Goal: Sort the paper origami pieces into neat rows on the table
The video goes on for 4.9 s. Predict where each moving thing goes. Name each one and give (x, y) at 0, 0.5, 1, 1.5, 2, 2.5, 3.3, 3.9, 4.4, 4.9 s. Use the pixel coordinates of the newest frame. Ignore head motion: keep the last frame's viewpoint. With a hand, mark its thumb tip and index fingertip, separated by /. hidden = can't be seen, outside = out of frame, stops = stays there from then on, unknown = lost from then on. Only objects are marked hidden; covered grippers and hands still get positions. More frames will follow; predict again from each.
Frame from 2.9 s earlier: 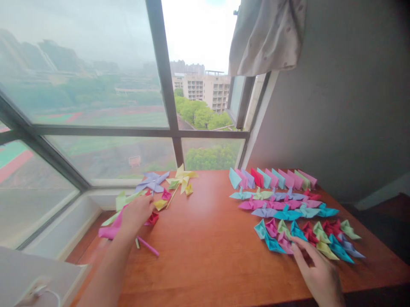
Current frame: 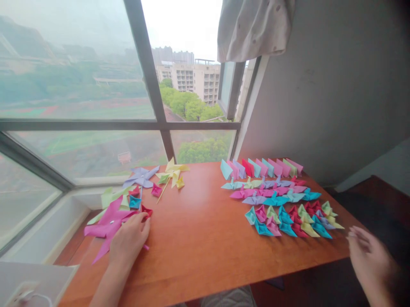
red paper boat: (147, 211) (233, 258) (264, 245) stops
magenta paper boat: (156, 190) (156, 190) (156, 190) (156, 190) (156, 189) (183, 200) (282, 248) (277, 244) stops
light green paper boat: (163, 179) (163, 179) (163, 179) (163, 179) (163, 179) (163, 179) (163, 179) (163, 179) (172, 179) (179, 189)
left hand: (145, 220)/(146, 217) (217, 262)/(224, 267) (214, 259)/(226, 251) (201, 253)/(211, 249) (161, 202)/(160, 198) (175, 210)/(178, 210) (194, 232)/(200, 225) (167, 189)/(163, 185) (171, 184)/(171, 183) (177, 194)/(176, 194)

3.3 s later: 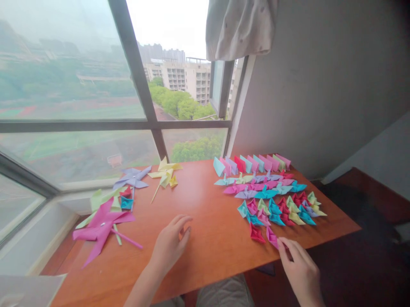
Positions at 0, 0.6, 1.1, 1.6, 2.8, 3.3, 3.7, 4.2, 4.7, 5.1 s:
light green paper boat: (163, 180) (163, 180) (164, 177) (170, 186) (279, 231) stops
yellow paper boat: (173, 182) (173, 182) (173, 182) (173, 182) (173, 182) (173, 182) (187, 188) (239, 249) (294, 235) (291, 231)
left hand: (188, 228)/(194, 222) (160, 189)/(155, 184) (164, 184)/(163, 183) (169, 192)/(169, 193) (199, 226)/(198, 227) (173, 189)/(171, 188) (181, 194)/(185, 194) (216, 249)/(224, 243) (169, 235)/(172, 231) (143, 226)/(144, 221)
right hand: (280, 245)/(279, 240) (272, 239)/(272, 230) (270, 240)/(269, 232) (252, 240)/(249, 230) (287, 247)/(285, 242) (288, 244)/(287, 233) (271, 244)/(268, 236) (253, 258)/(249, 256) (300, 247)/(301, 246) (294, 244)/(298, 241)

